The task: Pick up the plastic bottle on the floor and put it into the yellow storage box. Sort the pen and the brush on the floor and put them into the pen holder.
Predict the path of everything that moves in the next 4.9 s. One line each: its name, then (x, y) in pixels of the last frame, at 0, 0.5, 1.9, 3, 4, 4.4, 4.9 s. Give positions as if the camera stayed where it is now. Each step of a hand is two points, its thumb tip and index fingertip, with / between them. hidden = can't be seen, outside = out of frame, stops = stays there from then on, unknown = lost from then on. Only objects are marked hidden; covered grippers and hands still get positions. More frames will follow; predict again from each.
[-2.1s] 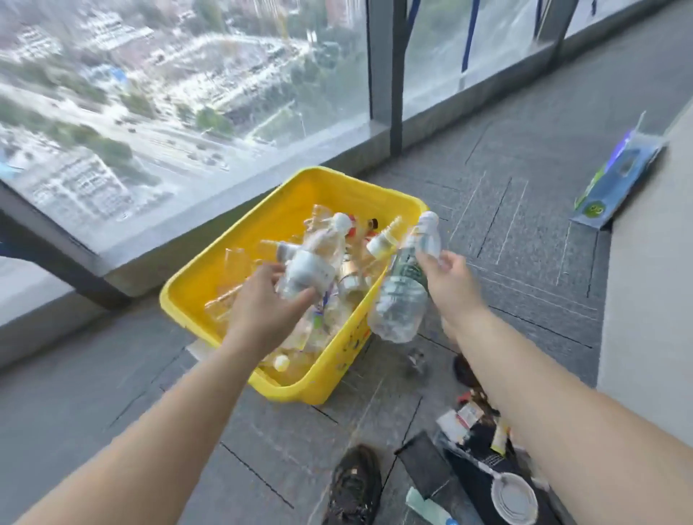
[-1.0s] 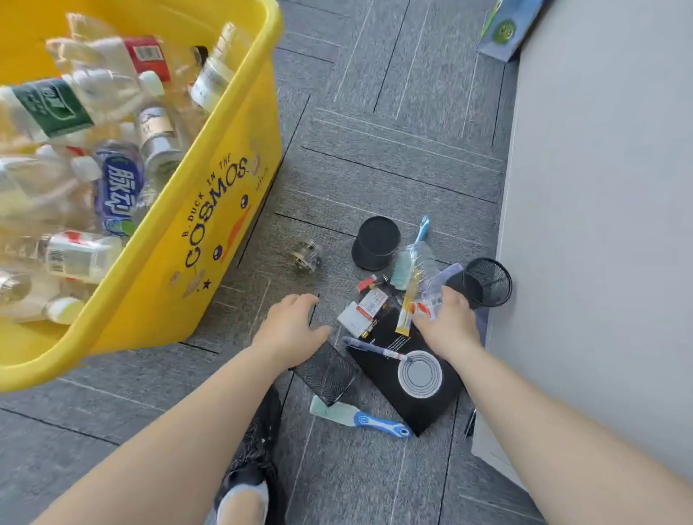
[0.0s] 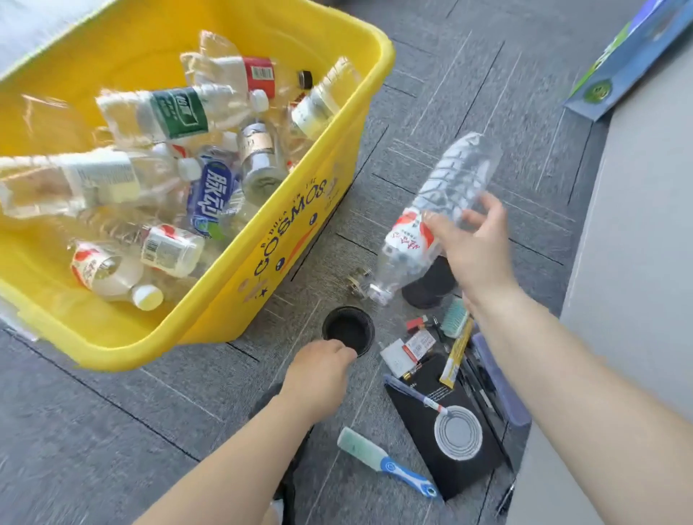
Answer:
clear plastic bottle with red and white label: (433, 217) (193, 155) stops
black mesh pen holder: (349, 330) (341, 328) (371, 358) (372, 358) (372, 358) (368, 353) (356, 329)
bunch of black and grey pens: (476, 384) (476, 384) (476, 384) (468, 370) (464, 356) (472, 348) (382, 353)
long yellow sachet: (458, 353) (458, 353) (458, 353) (458, 353) (452, 349) (471, 318) (471, 318)
left hand: (342, 365)/(350, 358) (313, 365)/(318, 345) (375, 387)/(367, 319) (375, 387)/(366, 321) (376, 386)/(367, 320) (373, 380)/(361, 315) (361, 354)/(344, 294)
right hand: (426, 211)/(473, 189) (338, 187)/(355, 182) (472, 382)/(492, 364) (476, 399)/(483, 386) (460, 372)/(473, 367) (460, 359)/(461, 361) (395, 370)/(398, 373)

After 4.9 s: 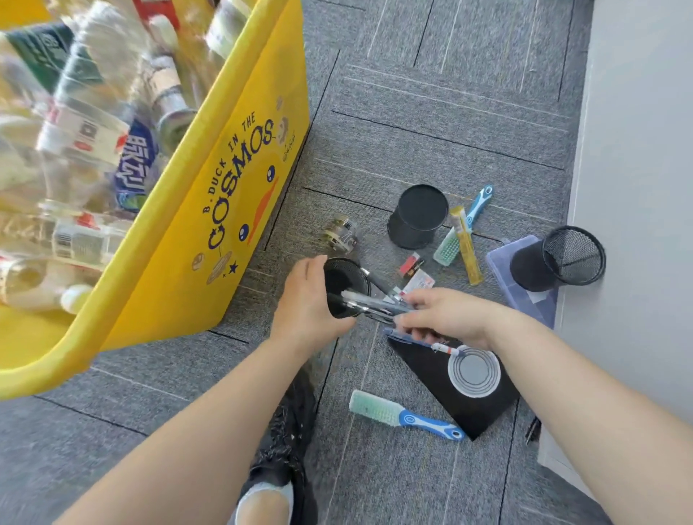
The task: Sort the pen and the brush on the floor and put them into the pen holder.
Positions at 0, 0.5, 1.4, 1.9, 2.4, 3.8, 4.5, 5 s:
black mesh pen holder: (343, 287) (347, 302) (390, 328) (390, 330) (391, 329) (344, 302) (320, 298) (311, 291)
bunch of black and grey pens: (370, 305) (349, 311) (397, 334) (397, 336) (398, 335) (351, 309) (323, 309) (319, 301)
black pens with clear barrels: (534, 430) (534, 430) (534, 430) (537, 404) (529, 377) (445, 288) (355, 298) (328, 283)
left hand: (356, 313)/(323, 251) (359, 332)/(326, 270) (404, 361)/(379, 290) (405, 362)/(379, 291) (405, 362)/(379, 291) (361, 327)/(328, 270) (338, 322)/(299, 269) (332, 312)/(290, 268)
right hand: (395, 322)/(399, 325) (433, 306)/(429, 308) (492, 406)/(521, 405) (498, 389)/(517, 396) (496, 380)/(506, 394) (452, 310)/(460, 301) (372, 319)/(368, 304) (361, 268)/(349, 269)

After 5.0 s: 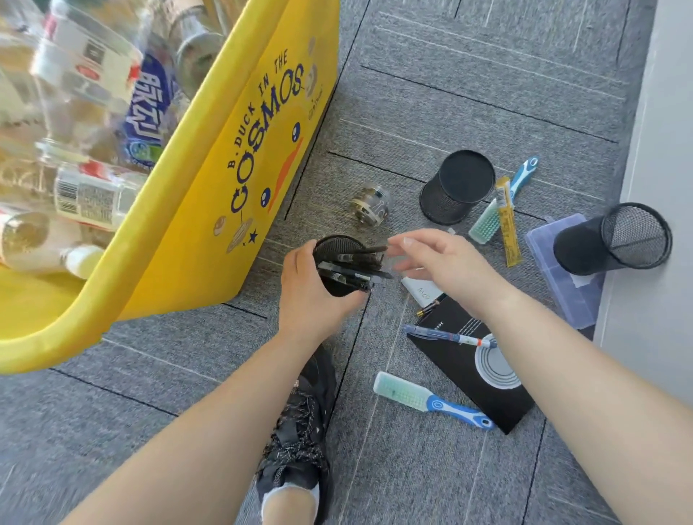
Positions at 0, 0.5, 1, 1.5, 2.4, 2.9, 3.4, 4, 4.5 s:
black mesh pen holder: (340, 264) (333, 229) stops
black mesh pen holder: (457, 186) (453, 185) (443, 207) (418, 221) (366, 289) (365, 289) (381, 284) stops
bunch of black and grey pens: (345, 276) (343, 239) (336, 242) stops
black pens with clear barrels: (361, 255) (353, 216) (361, 222) (361, 222) hidden hidden hidden hidden hidden
blue and white pen: (449, 337) (449, 337) (449, 337) (449, 337) (419, 196) (351, 223) stops
red and white staple box: (441, 267) (441, 267) (441, 267) (441, 267) (441, 267) (441, 268) (442, 268) (463, 252) (468, 248)
left hand: (364, 287)/(318, 238) (359, 247)/(303, 205) (401, 290)/(392, 258) (411, 243)/(412, 231) (358, 326)/(365, 308) (340, 320)/(335, 300) (362, 299)/(352, 282) stops
right hand: (401, 239)/(388, 240) (448, 204)/(464, 172) (469, 217)/(484, 218) (463, 273)/(469, 273) (402, 219)/(408, 210) (380, 231)/(383, 215) (424, 288)/(444, 265) (466, 251)/(472, 236) (447, 297)/(451, 293)

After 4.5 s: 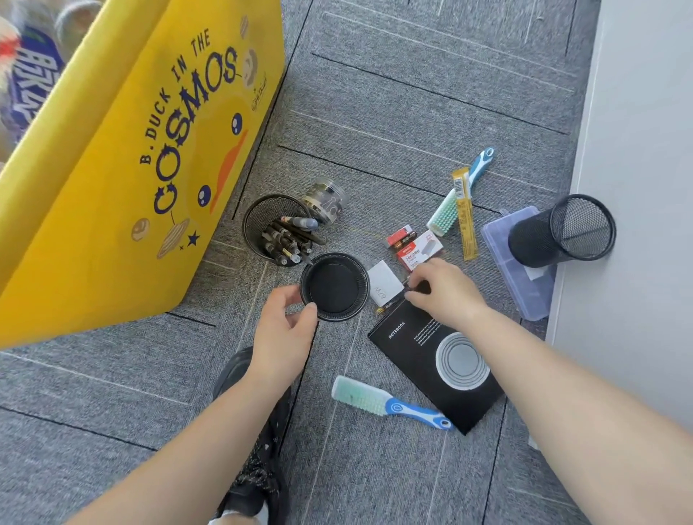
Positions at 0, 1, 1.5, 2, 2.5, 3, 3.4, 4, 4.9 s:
black mesh pen holder: (335, 286) (336, 286) (337, 285) (340, 285) (345, 282) (351, 280) stops
red and white staple box: (419, 250) (419, 250) (419, 250) (419, 250) (419, 250) (402, 234) (420, 242) (453, 258) (414, 249)
pair of black and gold batteries: (392, 301) (414, 279) (412, 282) (411, 274) (420, 264) (345, 279) (343, 288) (342, 289) (341, 280)
single black and gold battery: (405, 240) (405, 240) (405, 240) (405, 240) (405, 240) (405, 240) (397, 238) (385, 236) (361, 277)
left hand: (311, 300)/(304, 284) (314, 299)/(303, 283) (316, 301)/(304, 284) (318, 300)/(307, 283) (321, 299)/(313, 283) (327, 296)/(318, 279) stops
right hand: (404, 295)/(409, 291) (404, 288)/(424, 262) (404, 287)/(407, 275) (410, 283)/(414, 254) (408, 268)/(420, 245) (401, 237)/(399, 222) (398, 239)/(395, 234) (383, 248)/(386, 239) (405, 245)/(420, 227)

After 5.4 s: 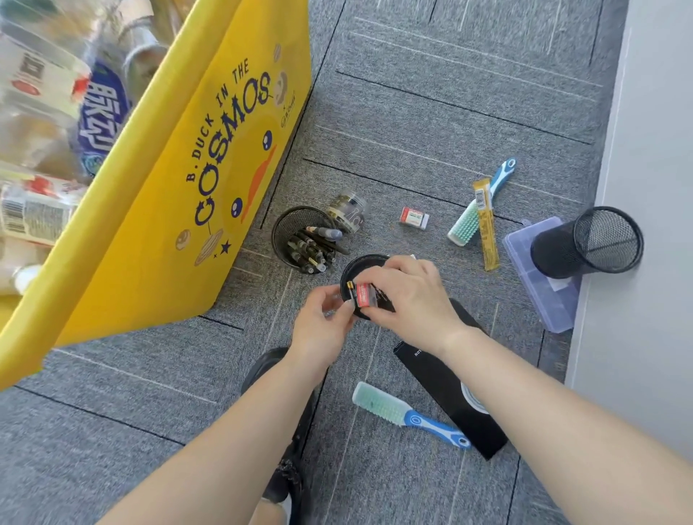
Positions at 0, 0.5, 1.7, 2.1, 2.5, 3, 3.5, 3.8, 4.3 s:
black mesh pen holder: (366, 281) (366, 284) (377, 278) (378, 277) (377, 277) (374, 278) (371, 279) (350, 277) (353, 277)
red and white staple box: (366, 294) (364, 292) (374, 287) (370, 287) (366, 287) (366, 289) (358, 291) (335, 289) (341, 287)
pair of black and gold batteries: (352, 290) (353, 293) (365, 281) (369, 277) (369, 277) hidden hidden hidden hidden
small red and white eraser: (415, 219) (415, 219) (412, 233) (381, 286) (381, 287) (380, 289) (373, 294) (346, 289) (351, 291)
white charger block: (412, 277) (412, 277) (412, 277) (417, 270) (430, 242) (374, 265) (366, 271) (342, 266) (343, 267)
small clear jar of binder clips: (346, 212) (346, 212) (346, 212) (346, 212) (346, 212) (346, 212) (346, 212) (345, 209) (377, 233)
left hand: (350, 298)/(342, 283) (350, 297)/(344, 284) (351, 290)/(344, 274) (353, 289)/(345, 273) (353, 289)/(343, 273) (353, 291)/(347, 276) (351, 289)/(347, 277) (324, 284)/(321, 276) (329, 287)/(326, 287)
right hand: (367, 307)/(359, 278) (365, 307)/(368, 301) (407, 228)/(413, 218) (420, 276)/(411, 243) (413, 262)/(441, 222) (385, 280)/(392, 267) (393, 240)/(393, 234) (343, 223)/(362, 182) (369, 260)/(396, 221)

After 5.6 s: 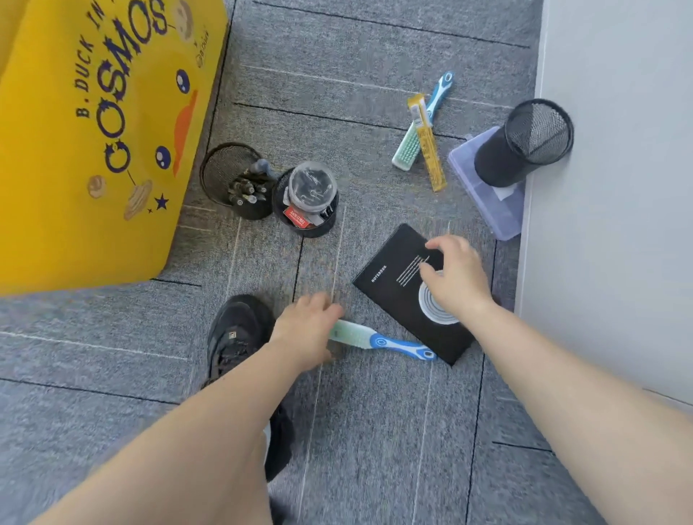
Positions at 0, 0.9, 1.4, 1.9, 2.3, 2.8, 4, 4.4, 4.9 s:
black mesh pen holder: (525, 142) (510, 145) (372, 156) (352, 135) (376, 129) (359, 131) stops
blue-handled brush with green bristles: (374, 340) (423, 171) (346, 45) (308, 45) (353, 100) (329, 103) (329, 89) stops
blue-handled brush with green bristles: (422, 122) (422, 122) (422, 122) (422, 122) (422, 122) (422, 122) (431, 121) (398, 116) (333, 123)
long yellow sachet: (427, 142) (427, 142) (427, 142) (427, 142) (427, 142) (420, 142) (351, 92) stops
left hand: (333, 348)/(340, 307) (423, 167)/(415, 146) (323, 44)/(316, 4) (264, 54)/(263, 10) (295, 107)/(300, 62) (308, 78)/(308, 34) (306, 94)/(287, 51) (288, 133)/(274, 95) (270, 183)/(269, 154)
right hand: (425, 260)/(427, 244) (501, 158)/(503, 145) (394, 187)/(381, 182) (367, 163)/(356, 155) (410, 150)/(407, 122) (414, 145)/(427, 131) (405, 151)/(428, 120) (408, 95)/(402, 98) (381, 145)/(385, 139)

